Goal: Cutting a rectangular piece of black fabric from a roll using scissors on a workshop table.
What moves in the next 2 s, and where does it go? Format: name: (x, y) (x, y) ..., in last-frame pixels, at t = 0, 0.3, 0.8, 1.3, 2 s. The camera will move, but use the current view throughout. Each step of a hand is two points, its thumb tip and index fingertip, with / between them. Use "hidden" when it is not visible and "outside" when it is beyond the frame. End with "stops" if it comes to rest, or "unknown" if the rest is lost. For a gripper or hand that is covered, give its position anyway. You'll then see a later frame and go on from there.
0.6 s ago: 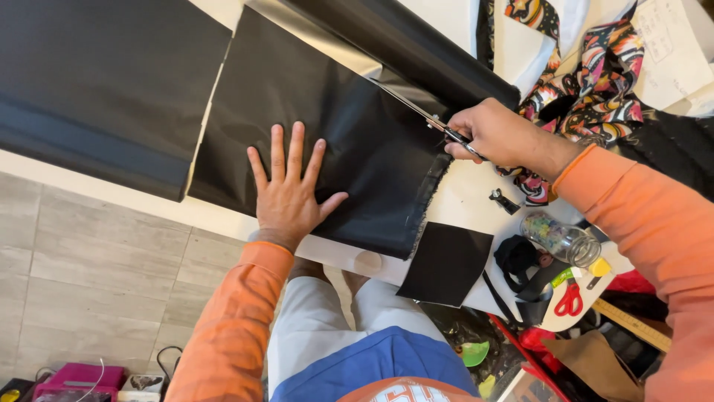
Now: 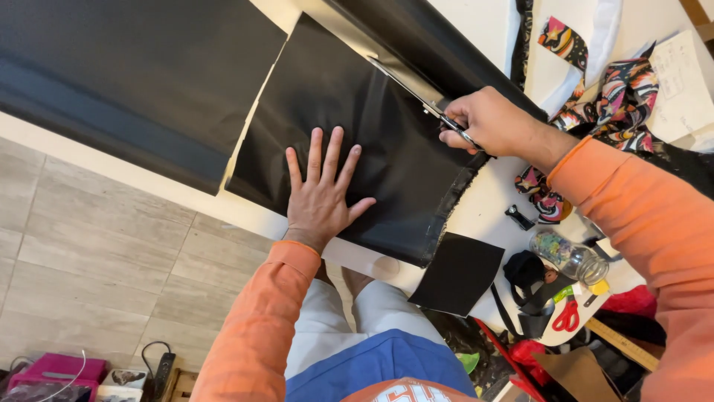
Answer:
large metal scissors with black handles: (433, 109) (414, 90) (384, 64) (381, 61) (486, 270)
right hand: (446, 141)/(454, 140) (430, 119)/(447, 125) (397, 91)/(421, 93) (399, 94)/(426, 92) (471, 295)/(476, 283)

